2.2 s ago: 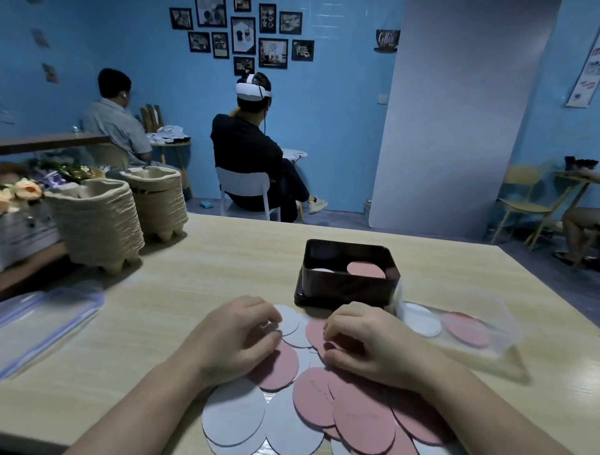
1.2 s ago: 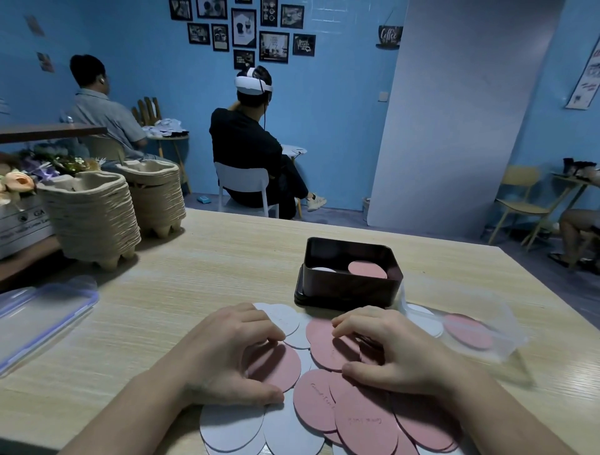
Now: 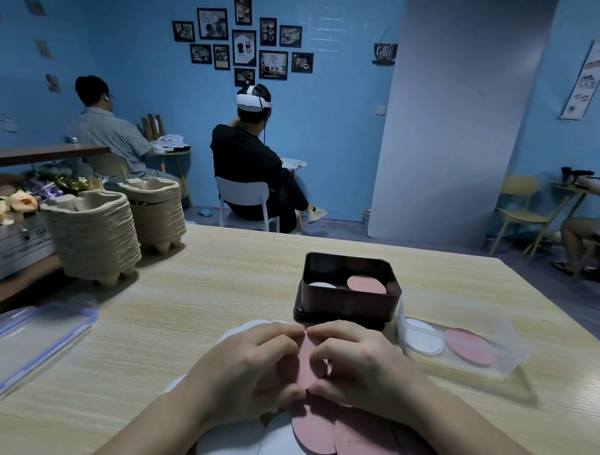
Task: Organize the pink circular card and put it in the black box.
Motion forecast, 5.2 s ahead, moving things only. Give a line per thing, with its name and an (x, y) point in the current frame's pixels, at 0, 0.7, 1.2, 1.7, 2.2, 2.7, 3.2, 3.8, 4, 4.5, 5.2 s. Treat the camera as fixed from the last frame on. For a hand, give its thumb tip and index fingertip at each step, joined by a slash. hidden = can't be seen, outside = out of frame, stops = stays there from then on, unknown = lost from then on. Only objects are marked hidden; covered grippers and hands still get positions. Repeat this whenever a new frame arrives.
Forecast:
pink circular card: (306, 361) (307, 358) (323, 354) (354, 356) (349, 356) (351, 352) (349, 349) hidden hidden hidden hidden
pink circular card: hidden hidden hidden (328, 365) (323, 363) (307, 339) (322, 334) (332, 343) (333, 344) (339, 349) (350, 350)
left hand: (307, 388)/(294, 356) (291, 378)/(290, 355) (300, 373)/(298, 346) (319, 355)/(320, 341) (330, 379)/(319, 348) (301, 355)/(287, 338) (316, 353)/(303, 340) (327, 360)/(310, 343) (328, 367)/(313, 341) (325, 369)/(321, 341) (325, 376)/(316, 340)
right hand: (310, 381)/(320, 365) (312, 392)/(322, 361) (321, 383)/(331, 358) (353, 378)/(349, 340) (352, 380)/(348, 344) (355, 372)/(362, 352) (342, 369)/(339, 330) (334, 370)/(346, 351) (333, 369)/(343, 348) (336, 375)/(343, 351) (349, 377)/(356, 353)

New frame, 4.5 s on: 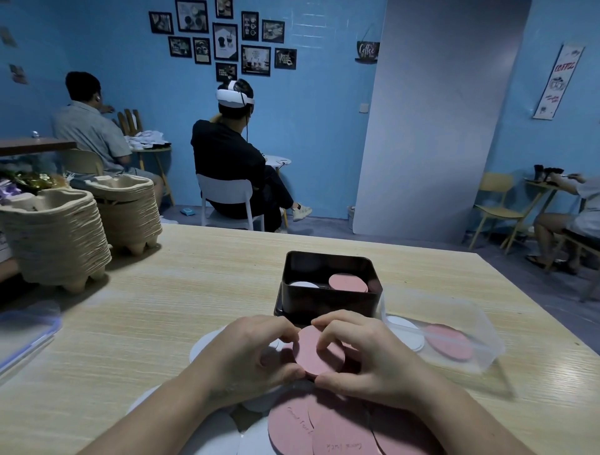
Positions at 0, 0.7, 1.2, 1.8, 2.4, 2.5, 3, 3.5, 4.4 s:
pink circular card: (319, 351) (330, 351) (331, 355) (327, 351) hidden hidden hidden hidden hidden
pink circular card: hidden (295, 358) (285, 338) (299, 337) (309, 337) (311, 336) (313, 346) (314, 355) (347, 397)
left hand: (305, 372)/(300, 343) (304, 379)/(296, 342) (285, 352)/(277, 332) (298, 360)/(282, 339) (305, 364)/(291, 336) (304, 360)/(293, 336) (304, 371)/(293, 346) (306, 379)/(294, 352) outside/(301, 404)
right hand: (316, 377)/(323, 352) (329, 379)/(336, 354) (330, 382)/(342, 357) (314, 372)/(321, 336) (310, 361)/(319, 344) (311, 358)/(321, 343) (308, 375)/(319, 348) (309, 383)/(321, 354) (336, 429)/(345, 391)

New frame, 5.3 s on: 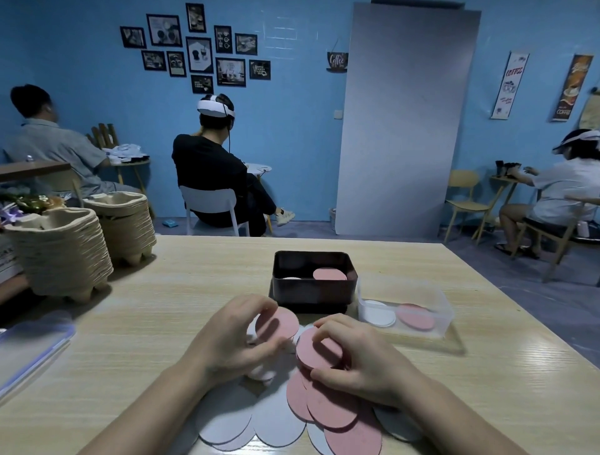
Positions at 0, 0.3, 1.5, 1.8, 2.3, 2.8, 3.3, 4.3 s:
pink circular card: (319, 349) (321, 336) hidden hidden hidden hidden hidden hidden
pink circular card with writing: (277, 326) (288, 320) (306, 322) (307, 325) (312, 312) (334, 255) (333, 260) (331, 272)
left hand: (286, 339)/(276, 318) (294, 333)/(287, 308) (291, 335)/(288, 323) (295, 338)/(291, 325) (289, 322)/(288, 307) (298, 296)/(303, 277) (296, 305)/(303, 283) (293, 312)/(292, 318)
right hand: (311, 370)/(318, 346) (310, 359)/(326, 331) (302, 345)/(313, 325) (302, 347)/(309, 326) (307, 333)/(318, 315) (331, 264)/(340, 259) (327, 271)/(337, 263) (331, 321)/(336, 321)

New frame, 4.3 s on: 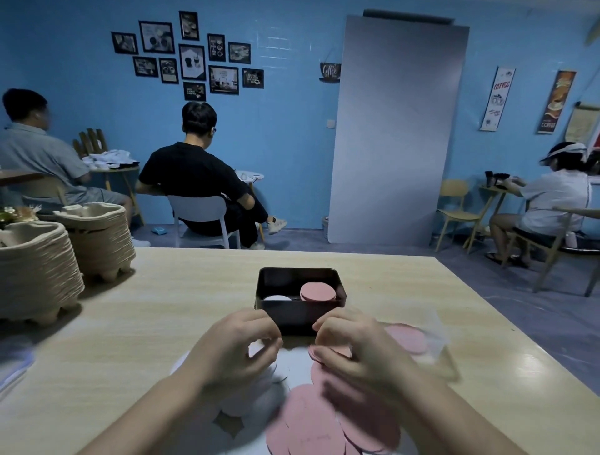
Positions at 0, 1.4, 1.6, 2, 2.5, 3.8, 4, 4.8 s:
pink circular card with writing: (314, 433) (336, 407) (343, 402) (345, 399) (339, 399) hidden hidden hidden
pink circular card: (280, 434) (280, 434) (309, 429) (297, 412) (296, 399) (328, 417) (327, 417) (339, 410)
left hand: (276, 340)/(275, 346) (305, 437)/(303, 373) (308, 437)/(307, 381) (297, 419)/(288, 390) (293, 406)/(281, 392) (301, 426)/(298, 408) (302, 427)/(299, 408) (288, 408)/(286, 392)
right hand: (316, 349)/(322, 348) (330, 434)/(329, 383) (336, 430)/(337, 384) (338, 427)/(345, 389) (328, 429)/(335, 388) (317, 441)/(324, 404) (319, 439)/(322, 407) (331, 427)/(331, 403)

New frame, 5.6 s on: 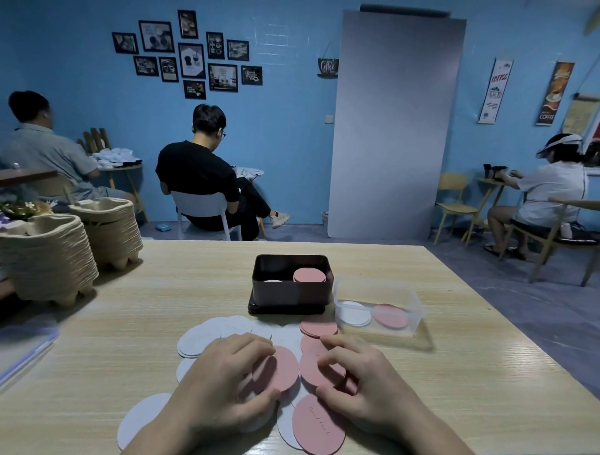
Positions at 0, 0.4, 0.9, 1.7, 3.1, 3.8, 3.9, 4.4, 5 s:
pink circular card with writing: (277, 371) (299, 366) (309, 358) (315, 361) (357, 377) (363, 385) (362, 384) (363, 385) hidden
pink circular card with writing: (318, 424) (318, 424) (318, 424) (318, 424) (318, 424) (318, 426) (318, 427) (325, 370) (341, 368)
left hand: (273, 398)/(274, 362) (300, 396)/(296, 354) (298, 385)/(294, 354) (296, 385)/(294, 366) (298, 374)/(291, 373) outside/(320, 403) outside/(320, 404) (327, 398)/(320, 361) (341, 397)/(332, 359)
right hand: (318, 391)/(320, 370) (313, 392)/(313, 358) (320, 377)/(323, 368) (316, 384)/(322, 367) (349, 401)/(356, 377) (357, 407)/(361, 382) (357, 407)/(360, 381) (347, 403)/(347, 368) (349, 392)/(353, 378)

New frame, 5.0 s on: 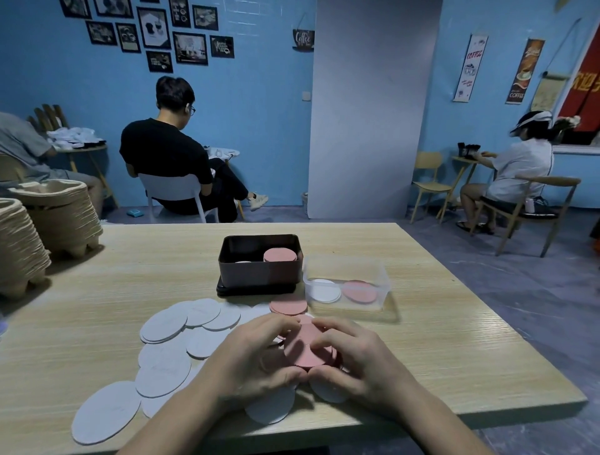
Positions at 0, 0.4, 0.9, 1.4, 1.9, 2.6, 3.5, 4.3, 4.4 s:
pink circular card with writing: (307, 343) (311, 341) (314, 347) (313, 349) (327, 327) (340, 330) (312, 320) hidden hidden
pink circular card: hidden hidden hidden hidden (316, 357) (317, 352) (273, 310) (268, 297) (268, 298)
left hand: (306, 371)/(297, 336) (299, 360)/(298, 332) (299, 369)/(301, 333) (296, 366)/(300, 334) (292, 347)/(291, 336) (319, 374)/(315, 330) (275, 325)/(266, 302) (263, 311)/(251, 294) (264, 315)/(255, 291)
right hand: (313, 366)/(318, 352) (315, 363)/(321, 345) (313, 368)/(321, 351) (310, 374)/(316, 350) (321, 349)/(325, 327) (334, 352)/(339, 331) (307, 341)/(313, 322) (266, 318)/(270, 292) (266, 317)/(274, 302)

